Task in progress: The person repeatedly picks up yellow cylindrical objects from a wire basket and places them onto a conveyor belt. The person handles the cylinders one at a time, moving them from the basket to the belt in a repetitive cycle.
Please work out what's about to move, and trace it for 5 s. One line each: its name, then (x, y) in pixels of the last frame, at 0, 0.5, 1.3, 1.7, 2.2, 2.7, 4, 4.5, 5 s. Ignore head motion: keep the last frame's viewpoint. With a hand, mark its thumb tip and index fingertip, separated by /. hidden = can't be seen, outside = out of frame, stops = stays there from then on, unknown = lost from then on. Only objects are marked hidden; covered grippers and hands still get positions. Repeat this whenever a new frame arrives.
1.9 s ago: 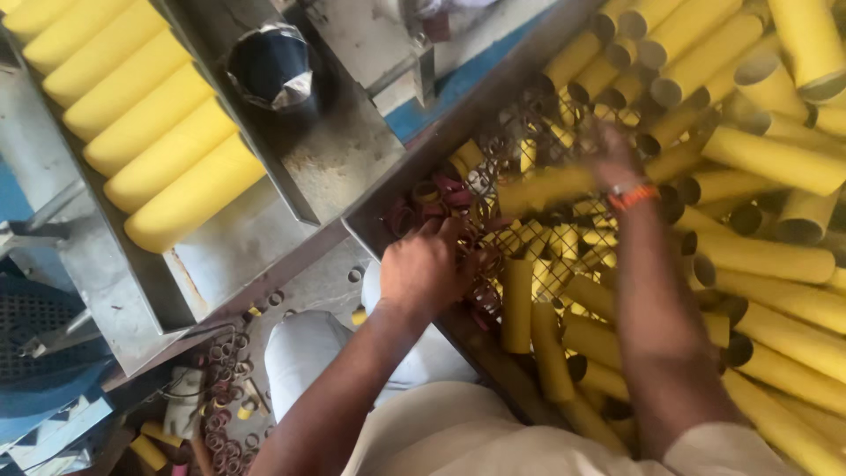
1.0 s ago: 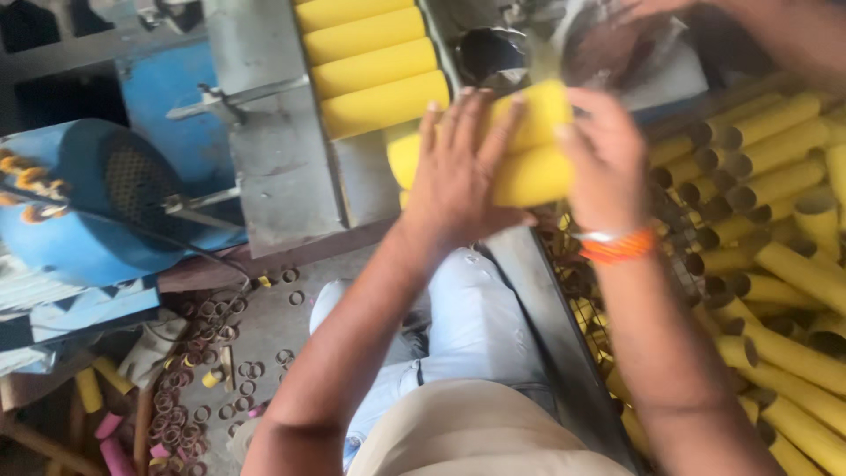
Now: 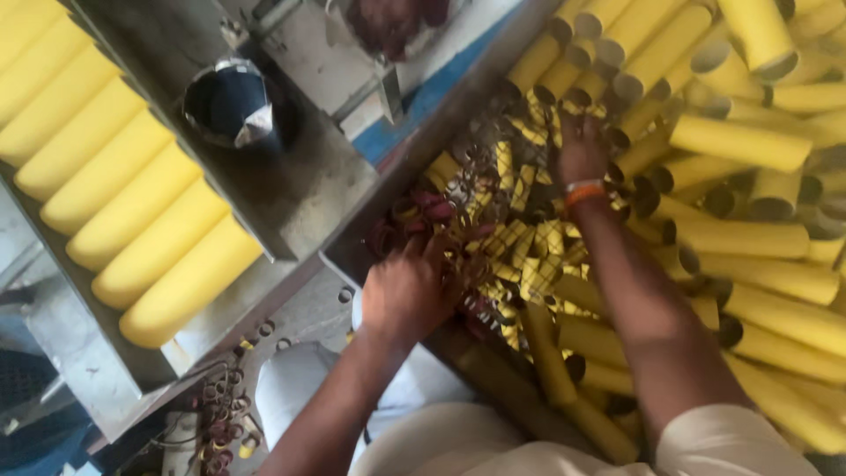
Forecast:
pair of yellow tubes: hidden outside (411, 358) (237, 322) (216, 312) (132, 280) stops
pair of yellow tubes: hidden hidden hidden hidden hidden (533, 166) (389, 374) (220, 376) (205, 302)
left hand: (464, 273)/(441, 241) (457, 272)/(435, 248) (390, 471)/(280, 372) (279, 400)/(115, 344) (290, 334)/(201, 262) (469, 297)/(452, 250) (317, 422)/(277, 380) (240, 472)/(181, 462) (274, 322)/(170, 266)
right hand: (570, 135)/(564, 102) (588, 59)/(595, 56) (555, 245)/(541, 216) (339, 239)/(319, 219) (374, 259)/(351, 248) (530, 160)/(545, 120) (528, 246)/(509, 154) (295, 260)/(263, 216) (279, 275)/(262, 264)

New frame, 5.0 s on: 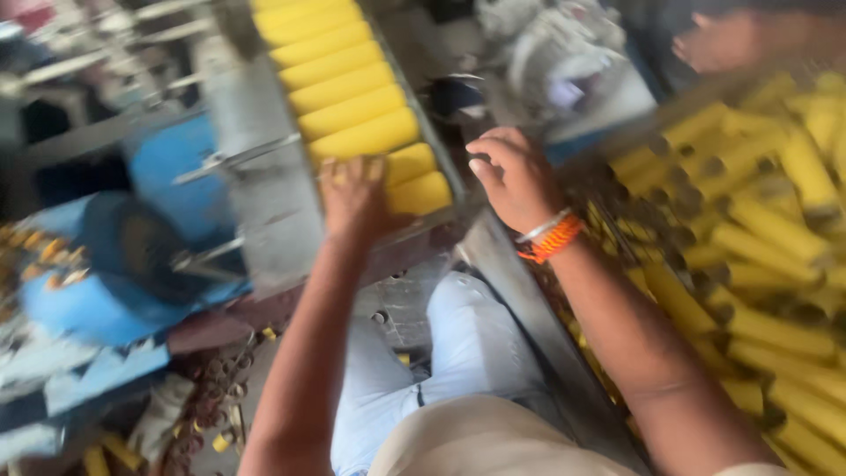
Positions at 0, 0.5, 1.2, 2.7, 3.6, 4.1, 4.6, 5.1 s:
pair of yellow tubes: (390, 185) (334, 90) stops
pair of yellow tubes: hidden (649, 293) (652, 310) (388, 185) (357, 148) stops
pair of yellow tubes: hidden hidden hidden hidden (568, 237) (583, 218) (640, 162) (440, 175)
left hand: (419, 225)/(378, 154) (580, 266)/(567, 224) (568, 250)/(554, 221) (432, 224)/(398, 141) (556, 262)/(545, 231) (564, 255)/(550, 232) (515, 245)/(513, 244) (422, 249)/(384, 218)
right hand: (478, 168)/(476, 154) (619, 287)/(632, 263) (658, 286)/(652, 277) (429, 160)/(428, 150) (591, 226)/(619, 216) (613, 221)/(624, 214) (727, 151)/(733, 129) (498, 142)/(497, 111)

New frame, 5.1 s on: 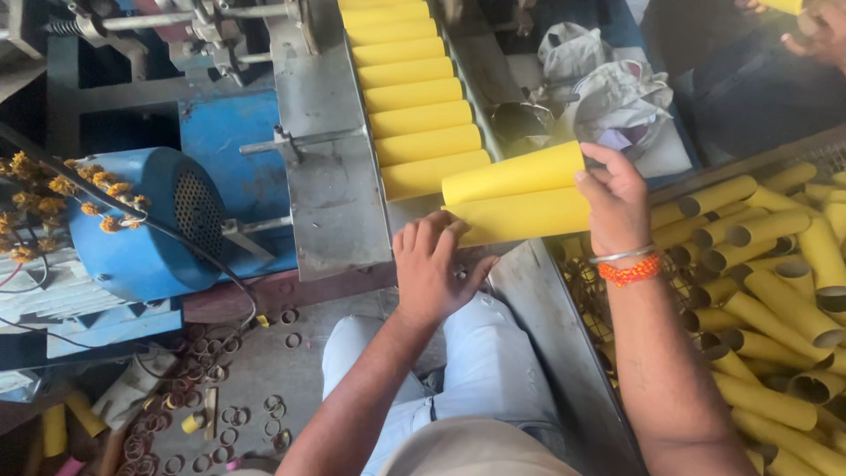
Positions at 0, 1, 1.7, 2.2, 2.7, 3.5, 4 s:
pair of yellow tubes: (517, 193) (394, 106) stops
pair of yellow tubes: hidden (680, 210) (650, 228) (706, 256) (529, 237) (433, 194) (406, 155)
left hand: (491, 259)/(464, 224) (578, 264)/(575, 216) (593, 290)/(574, 266) (645, 294)/(633, 223) (549, 278)/(574, 204) (450, 248)/(464, 155) (607, 314)/(622, 258)
right hand: (576, 173)/(579, 145) (615, 258)/(616, 250) (596, 237)/(621, 234) (779, 264)/(757, 253) (598, 248)/(592, 245) (501, 186)/(505, 187) (598, 312)/(607, 294)

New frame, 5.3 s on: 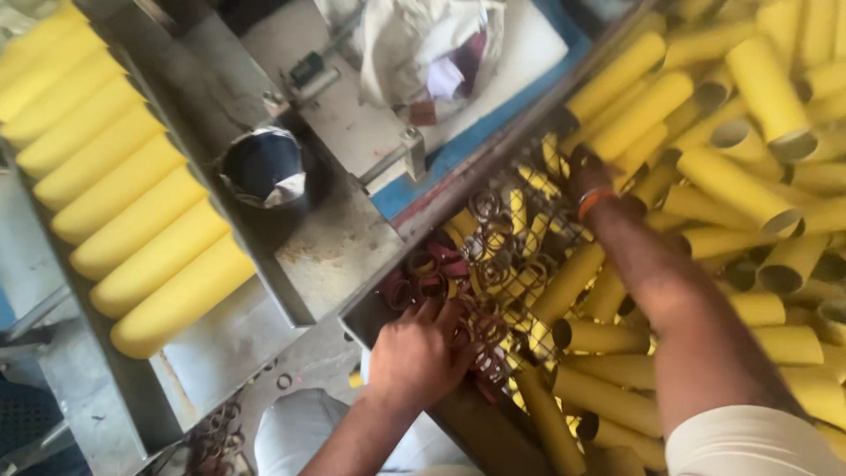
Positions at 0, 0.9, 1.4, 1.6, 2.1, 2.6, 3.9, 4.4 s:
pair of yellow tubes: (627, 99) outside (176, 412) (210, 369) (152, 304) stops
pair of yellow tubes: hidden hidden hidden hidden (587, 286) (559, 303) (195, 387) (153, 357)
left hand: (474, 344)/(455, 310) (365, 433)/(329, 359) (262, 411)/(129, 357) (270, 379)/(188, 306) (487, 422)/(473, 358) (486, 397)/(465, 359) (272, 413)/(143, 369) (388, 412)/(352, 355)
right hand: (568, 184)/(567, 181) (579, 398)/(590, 325) (280, 315)/(235, 303) (324, 291)/(292, 285) (545, 329)/(550, 298) (550, 269)/(550, 246) (242, 319)/(226, 299) (514, 369)/(508, 344)

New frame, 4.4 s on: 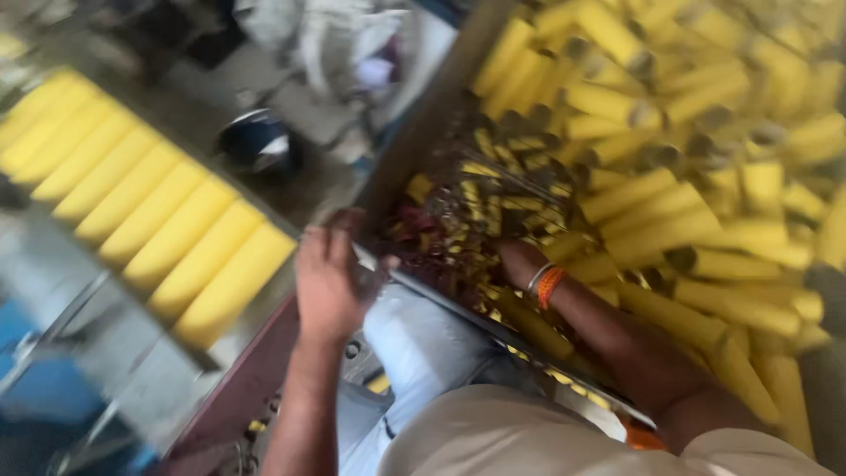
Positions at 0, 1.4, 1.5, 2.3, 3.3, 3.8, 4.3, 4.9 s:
pair of yellow tubes: hidden (568, 158) (517, 144) (352, 198) (119, 196) stops
left hand: (394, 262)/(354, 213) (486, 270)/(474, 257) (479, 287)/(471, 272) (249, 344)/(233, 337) (392, 260)/(361, 209) (443, 270)/(432, 250) (438, 274)/(425, 243) (446, 271)/(429, 254)
right hand: (494, 264)/(484, 246) (635, 135)/(628, 114) (597, 115)/(596, 85) (401, 155)/(397, 126) (523, 268)/(518, 250) (553, 211)/(564, 197) (497, 193)/(510, 151) (513, 164)/(517, 137)

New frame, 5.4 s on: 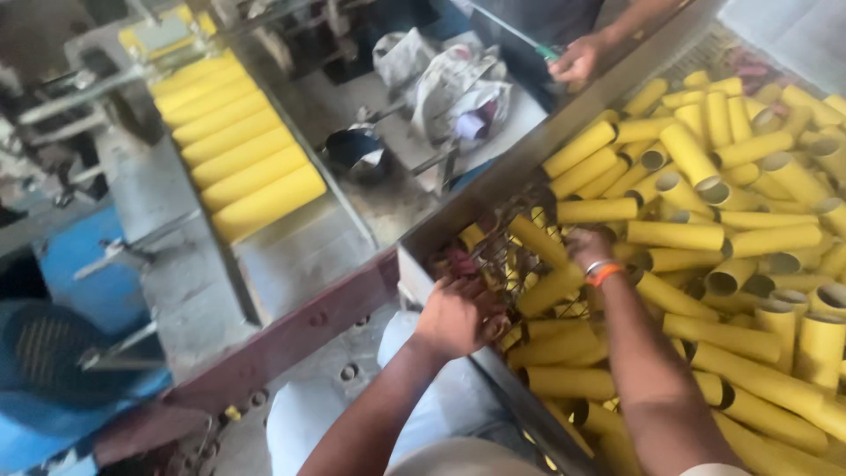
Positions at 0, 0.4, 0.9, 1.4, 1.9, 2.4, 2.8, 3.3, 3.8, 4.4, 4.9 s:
yellow tube: (553, 287) (389, 244) (289, 241) (261, 170) stops
pair of yellow tubes: hidden hidden hidden (571, 317) (606, 319) (538, 211) (308, 231) (288, 218) (279, 182) stops
left hand: (500, 322)/(498, 306) (435, 269)/(411, 212) (344, 236)/(323, 200) (499, 281)/(489, 255) (514, 289)/(505, 262) (473, 320)/(472, 304) (330, 285)/(267, 255) (333, 252)/(292, 179) (500, 292)/(489, 271) (480, 278)/(471, 261) (485, 277)/(472, 264)
right hand: (567, 236)/(559, 227) (463, 201)/(464, 177) (533, 260)/(533, 244) (495, 335)/(505, 318) (529, 319)/(532, 310) (611, 202)/(618, 174) (395, 183)/(391, 159) (468, 205)/(461, 188) (536, 358)/(547, 337) (551, 323)/(579, 297) (551, 318)/(553, 296)

